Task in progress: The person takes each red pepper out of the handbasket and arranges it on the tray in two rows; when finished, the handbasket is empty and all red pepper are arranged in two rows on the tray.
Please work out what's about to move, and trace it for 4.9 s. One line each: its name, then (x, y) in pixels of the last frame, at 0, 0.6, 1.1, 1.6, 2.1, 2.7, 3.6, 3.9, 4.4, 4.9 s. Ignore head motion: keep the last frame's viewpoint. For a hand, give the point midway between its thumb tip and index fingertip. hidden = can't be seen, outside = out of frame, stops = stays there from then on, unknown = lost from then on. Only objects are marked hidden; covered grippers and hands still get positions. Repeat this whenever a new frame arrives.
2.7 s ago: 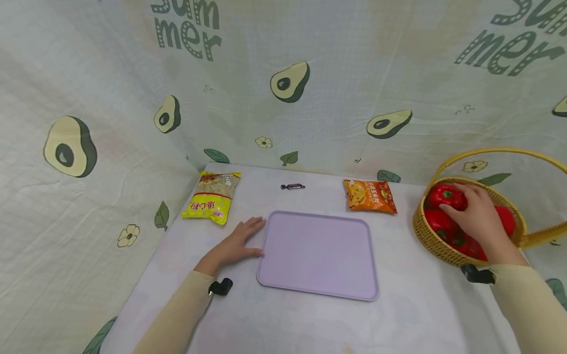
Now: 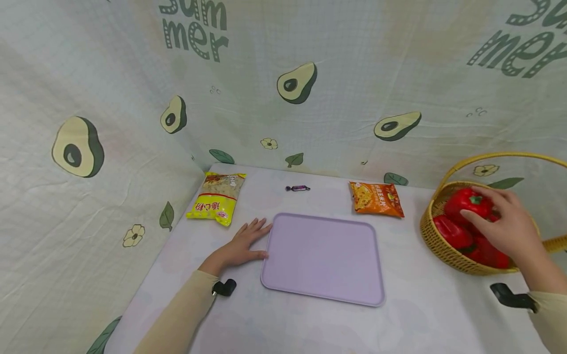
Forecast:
red bell pepper: (468, 206) (448, 212) (428, 218) (406, 225) (384, 229) (355, 230) (328, 225) (318, 221) (303, 219) (293, 219)
right hand: (478, 201) (456, 207) (434, 216) (409, 225) (384, 229) (355, 231) (325, 225) (315, 221) (300, 219) (289, 218)

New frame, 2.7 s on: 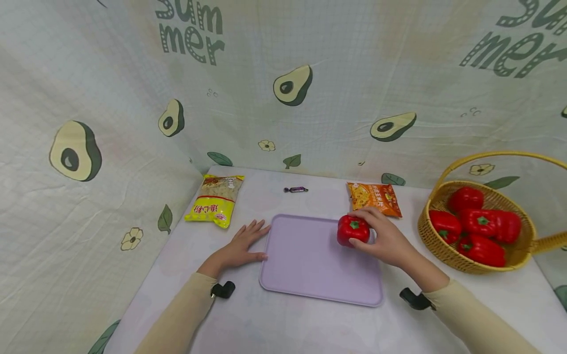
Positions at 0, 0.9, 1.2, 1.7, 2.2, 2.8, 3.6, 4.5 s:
red bell pepper: (353, 230) (325, 226) (315, 222) (300, 220) (290, 220) stops
right hand: (352, 231) (323, 225) (312, 222) (297, 220) (287, 219) (287, 218) (285, 220) (291, 219)

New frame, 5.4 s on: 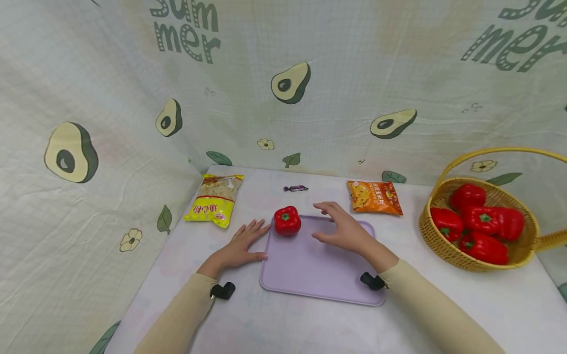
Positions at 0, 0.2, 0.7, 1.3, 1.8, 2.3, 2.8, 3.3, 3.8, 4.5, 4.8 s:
right hand: (314, 222) (320, 223) (339, 224) (358, 227) (379, 228) (402, 228) (435, 225) (461, 221) (486, 218) (494, 216) (490, 216)

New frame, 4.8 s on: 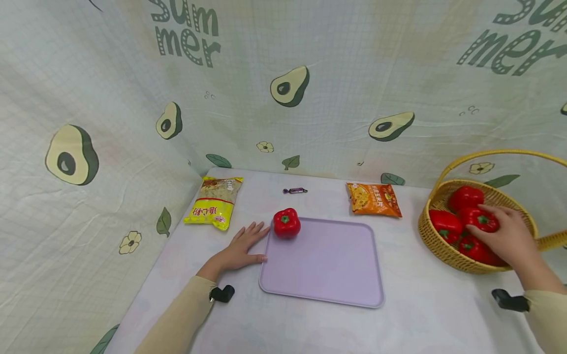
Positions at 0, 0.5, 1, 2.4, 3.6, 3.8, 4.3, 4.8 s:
red bell pepper: (478, 220) (476, 219) (476, 219) (486, 214) (467, 218) (462, 219) (449, 223) (432, 229)
right hand: (488, 217) (482, 216) (482, 217) (496, 210) (472, 212) (468, 213) (454, 218) (434, 228)

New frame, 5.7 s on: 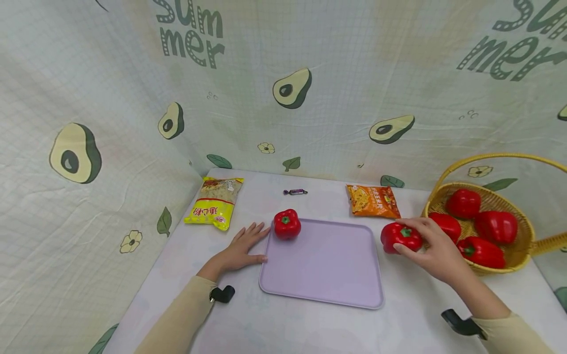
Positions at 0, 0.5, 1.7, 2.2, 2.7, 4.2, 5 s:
red bell pepper: (401, 238) (383, 238) (344, 229) (332, 225) (323, 224) stops
right hand: (402, 238) (383, 238) (341, 228) (328, 224) (320, 222) (321, 220) (343, 221)

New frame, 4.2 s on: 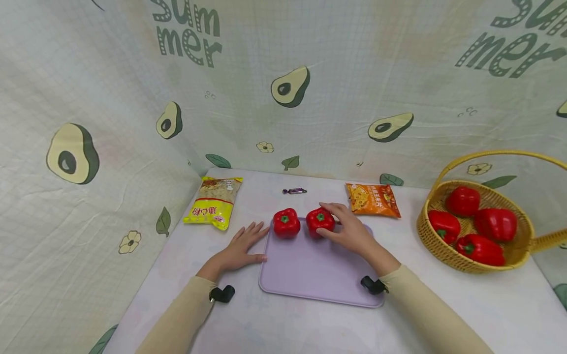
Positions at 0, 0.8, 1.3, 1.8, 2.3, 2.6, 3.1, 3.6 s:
right hand: (320, 219) (342, 220) (362, 221) (389, 223) (421, 220) (437, 217) (458, 213) (483, 208)

